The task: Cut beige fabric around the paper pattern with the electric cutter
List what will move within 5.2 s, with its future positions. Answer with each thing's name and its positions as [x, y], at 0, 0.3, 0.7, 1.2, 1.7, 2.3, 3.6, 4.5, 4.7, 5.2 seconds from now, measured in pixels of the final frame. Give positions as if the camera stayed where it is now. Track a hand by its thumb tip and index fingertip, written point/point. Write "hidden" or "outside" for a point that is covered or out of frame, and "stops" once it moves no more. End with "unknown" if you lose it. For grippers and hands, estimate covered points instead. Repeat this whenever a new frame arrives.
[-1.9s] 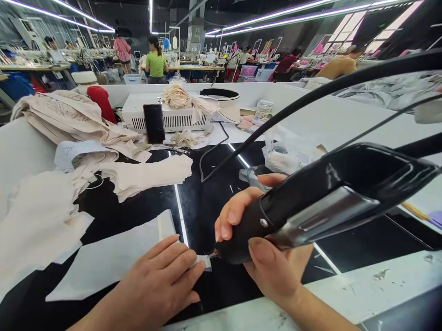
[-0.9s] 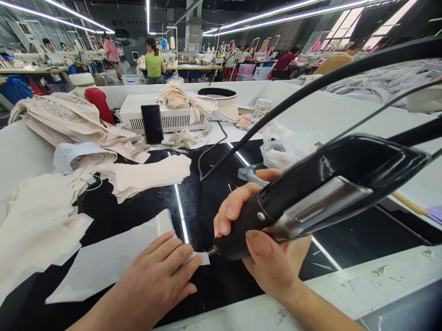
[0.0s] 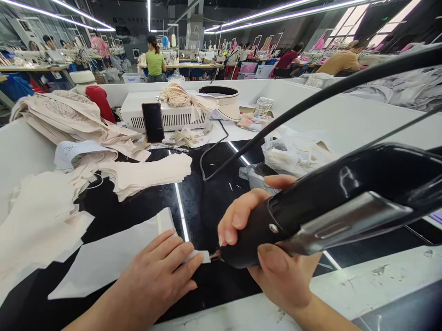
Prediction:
black electric cutter: [331, 204] [329, 206] [327, 206] [303, 188] [291, 187] [310, 197] [315, 202] [238, 175] [237, 174] [229, 175]
pale fabric piece with curved edge: [124, 254] [125, 254] [128, 253] [129, 254] [128, 257] [129, 257] [141, 252] [159, 273] stops
left hand: [198, 277]/[203, 257] [197, 275]/[203, 257] [189, 274]/[195, 259] [189, 275]/[194, 261] [191, 276]/[195, 263] [190, 278]/[194, 264] [171, 255]/[180, 247] [176, 246]/[186, 228] [174, 246]/[183, 230] [175, 245]/[183, 230]
right hand: [256, 242]/[270, 184] [253, 237]/[265, 185] [256, 239]/[272, 185] [238, 223]/[256, 173] [226, 216]/[246, 173] [242, 227]/[259, 178] [241, 224]/[263, 179] [201, 189]/[222, 178] [200, 189]/[219, 178] [195, 188]/[217, 177]

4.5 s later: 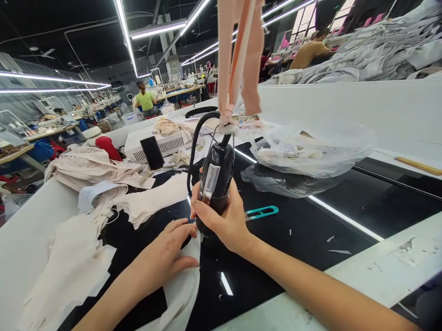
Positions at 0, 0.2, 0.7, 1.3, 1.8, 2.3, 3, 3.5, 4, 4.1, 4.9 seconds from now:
black electric cutter: [215, 184] [214, 183] [209, 185] [205, 187] [207, 184] [207, 185] [205, 185] [205, 190] [209, 198] stops
pale fabric piece with curved edge: [181, 291] [179, 291] [180, 294] [180, 294] [180, 295] [177, 295] [177, 297] [177, 297] [176, 299] [176, 298] [180, 290]
left hand: [193, 261]/[197, 241] [191, 262]/[195, 244] [192, 261]/[196, 244] [192, 263]/[197, 244] [192, 262]/[195, 247] [187, 262]/[194, 245] [190, 264]/[197, 241] [188, 266]/[197, 238] [188, 263]/[199, 230] [190, 263]/[199, 231] [194, 270]/[200, 231]
right hand: [190, 200]/[206, 188] [189, 200]/[203, 189] [186, 200]/[202, 189] [181, 205]/[197, 192] [183, 202]/[199, 190] [183, 203]/[199, 190] [182, 201]/[196, 189] [180, 210]/[198, 198] [180, 221]/[194, 201] [179, 223]/[193, 199] [183, 212]/[192, 192]

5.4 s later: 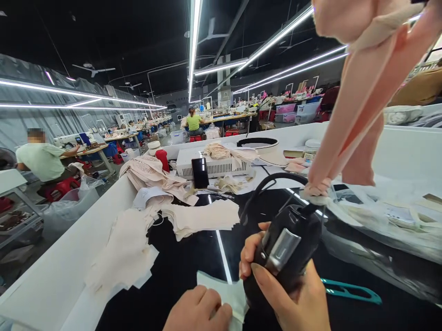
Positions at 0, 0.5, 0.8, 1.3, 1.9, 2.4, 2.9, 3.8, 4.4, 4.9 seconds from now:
black electric cutter: [283, 253] [300, 249] [320, 262] [360, 286] [263, 219] [255, 216] [258, 216] [268, 223] [267, 230] [261, 230]
pale fabric piece with curved edge: [222, 299] [212, 315] [205, 324] [207, 326] [209, 323] [209, 322] [208, 324] [207, 323] [209, 327] [208, 328]
left hand: [216, 306]/[223, 315] [198, 296]/[218, 296] [208, 276]/[225, 275] [211, 282]/[225, 278] [209, 284]/[223, 279] [207, 285]/[224, 278] [206, 284]/[224, 283] [208, 286]/[222, 285] [217, 303]/[231, 305] [213, 302]/[231, 308]
right hand: [252, 249]/[262, 231] [263, 256]/[270, 230] [271, 268]/[278, 235] [291, 280]/[293, 245] [231, 221]/[246, 216] [225, 221]/[240, 213] [227, 221]/[242, 214] [235, 226]/[250, 218] [236, 237]/[252, 231] [235, 237]/[249, 233]

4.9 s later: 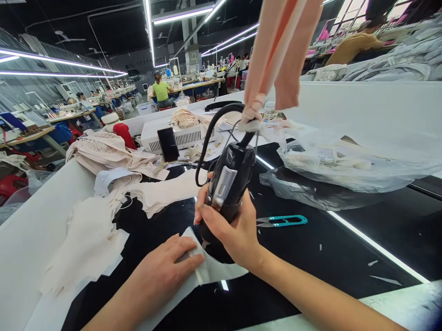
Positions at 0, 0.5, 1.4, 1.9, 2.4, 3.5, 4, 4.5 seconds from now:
black electric cutter: [227, 188] [238, 191] [277, 202] [259, 200] [243, 196] [296, 154] stops
pale fabric piece with curved edge: [184, 282] [183, 283] [170, 270] [168, 270] [168, 269] [188, 273] [185, 287] [198, 319]
teal thread snips: [281, 221] [281, 221] [281, 221] [281, 221] [281, 221] [276, 220] [270, 241] [261, 278]
left hand: [187, 260]/[204, 259] [182, 260]/[202, 259] [204, 278]/[216, 274] [202, 275]/[218, 270] [203, 275]/[218, 271] [185, 237]/[184, 241] [199, 247]/[191, 242] [211, 263]/[203, 262]
right hand: [198, 203]/[213, 195] [207, 208]/[224, 198] [229, 224]/[253, 202] [215, 219]/[233, 195] [202, 214]/[220, 194] [281, 224]/[272, 212] unknown

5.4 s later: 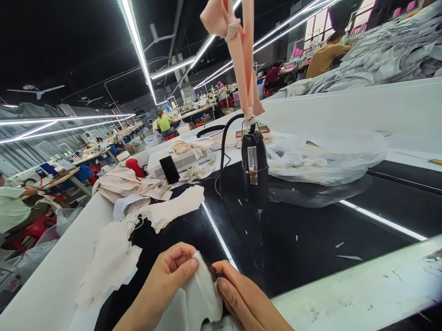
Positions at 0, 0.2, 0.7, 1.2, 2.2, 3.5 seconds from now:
pale fabric piece with curved edge: [197, 299] [195, 299] [195, 301] [195, 303] [196, 307] [184, 307]
teal thread snips: [213, 272] [211, 271] [210, 270] [210, 269] [211, 272] [214, 284]
left hand: [201, 258]/[199, 264] [202, 258]/[199, 264] [201, 259]/[199, 266] [204, 262]/[201, 268] [206, 265]/[204, 270] [202, 281]/[203, 289]
right hand: [214, 274]/[208, 289] [212, 274]/[206, 289] [211, 273]/[209, 290] [210, 271]/[206, 288] [212, 272]/[208, 289] [218, 285]/[213, 300]

